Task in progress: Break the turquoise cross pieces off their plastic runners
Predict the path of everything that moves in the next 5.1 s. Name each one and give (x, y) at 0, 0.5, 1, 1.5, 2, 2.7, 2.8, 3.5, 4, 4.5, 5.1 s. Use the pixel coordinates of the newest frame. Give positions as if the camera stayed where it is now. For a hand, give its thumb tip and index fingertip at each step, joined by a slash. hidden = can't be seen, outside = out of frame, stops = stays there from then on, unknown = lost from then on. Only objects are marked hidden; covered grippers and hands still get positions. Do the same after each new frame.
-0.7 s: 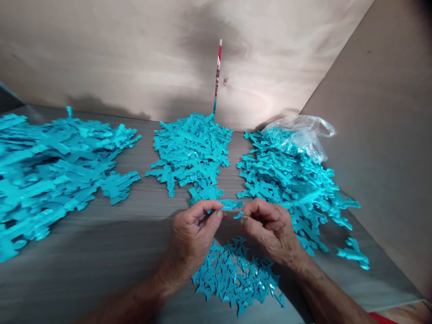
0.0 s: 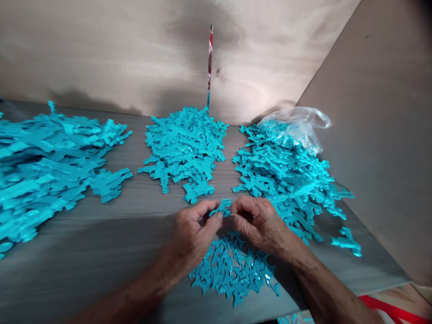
turquoise plastic cross piece: (222, 208) (212, 205) (216, 207) (227, 213) (226, 209) (220, 216) (219, 216) (225, 212) (225, 213) (225, 214) (229, 208)
left hand: (219, 213)/(223, 207) (212, 214)/(212, 195) (216, 215)/(215, 194) (224, 215)/(224, 213) (222, 218)/(225, 214) (223, 218)/(229, 213) (221, 218)/(228, 212) (222, 220)/(229, 213) stops
right hand: (237, 217)/(238, 225) (244, 217)/(243, 222) (236, 215)/(233, 219) (234, 214)/(236, 218) (233, 219)/(235, 223) (235, 218)/(233, 221) (235, 217)/(233, 221) (235, 219)/(230, 220) (234, 221)/(231, 224) stops

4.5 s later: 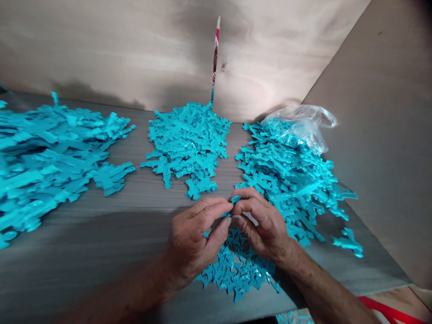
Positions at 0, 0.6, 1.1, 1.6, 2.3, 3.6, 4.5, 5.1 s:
left hand: (226, 217)/(234, 212) (225, 215)/(234, 210) (224, 213)/(231, 207) (225, 218)/(235, 208) (223, 217)/(235, 209) (225, 215)/(237, 211) (219, 210)/(230, 209) (218, 210)/(228, 210)

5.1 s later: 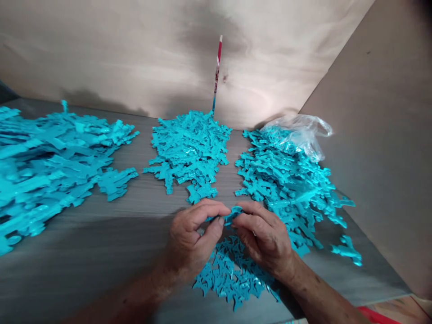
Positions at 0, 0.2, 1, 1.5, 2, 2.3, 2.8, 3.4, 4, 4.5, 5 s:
left hand: (220, 216)/(229, 216) (219, 217)/(232, 216) (222, 222)/(236, 220) (222, 225)/(238, 223) (227, 225)/(240, 221) (226, 223)/(239, 219) (226, 225)/(240, 220) (225, 220)/(237, 217) (223, 218)/(232, 212) stops

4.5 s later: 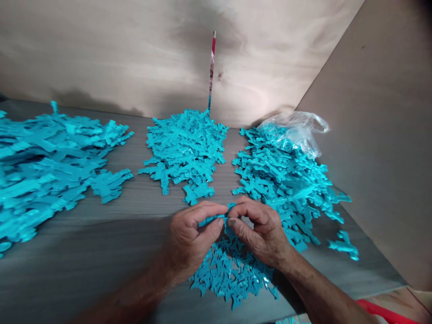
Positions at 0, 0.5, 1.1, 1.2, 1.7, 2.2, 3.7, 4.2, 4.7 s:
right hand: (232, 221)/(233, 227) (233, 223)/(234, 229) (233, 226)/(226, 226) (233, 227)/(226, 225) (232, 225)/(225, 217) (232, 223)/(224, 224) (229, 222)/(230, 229) (229, 220)/(228, 227) (230, 219)/(232, 227)

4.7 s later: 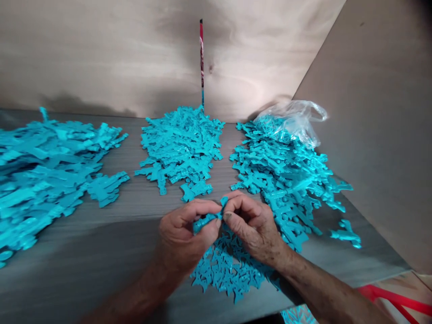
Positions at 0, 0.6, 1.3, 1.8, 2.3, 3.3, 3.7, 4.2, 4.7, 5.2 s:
turquoise plastic cross piece: (214, 215) (215, 216) (217, 214) (215, 213) (226, 203) (211, 211) (211, 208) (213, 213) (216, 216) (219, 215)
left hand: (214, 220)/(221, 213) (215, 220)/(221, 217) (211, 218)/(224, 211) (210, 216)/(222, 206) (212, 218)/(226, 203) (214, 214)/(213, 195) (210, 209)/(211, 200) (216, 214)/(219, 210) (217, 211)/(218, 210) (216, 216)/(217, 208)
right hand: (227, 216)/(229, 224) (225, 218)/(228, 224) (228, 217)/(226, 222) (226, 218)/(223, 216) (222, 214)/(222, 219) (221, 219)/(217, 219) (224, 220)/(217, 222) (227, 219)/(214, 222) (229, 214)/(222, 211) (230, 212)/(229, 217)

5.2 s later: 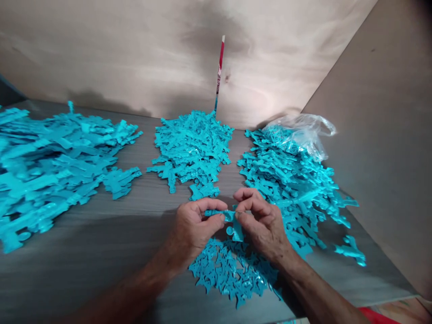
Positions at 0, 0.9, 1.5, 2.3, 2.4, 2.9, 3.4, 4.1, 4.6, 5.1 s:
turquoise plastic cross piece: (228, 217) (228, 210) (229, 181) (218, 149) (218, 149) (218, 146) (219, 146) (216, 150) stops
left hand: (226, 217)/(225, 210) (227, 215)/(228, 209) (231, 185)/(230, 179) (216, 155)/(222, 146) (215, 155)/(223, 146) (212, 155)/(221, 141) (215, 156)/(223, 144) (215, 155)/(220, 149) (221, 157)/(220, 144) (219, 152)/(216, 143)
right hand: (239, 214)/(238, 220) (237, 215)/(236, 221) (241, 185)/(239, 191) (230, 151)/(230, 156) (230, 151)/(229, 154) (230, 151)/(227, 152) (232, 152)/(224, 150) (230, 153)/(230, 148) (228, 154)/(236, 146) (225, 159)/(222, 152)

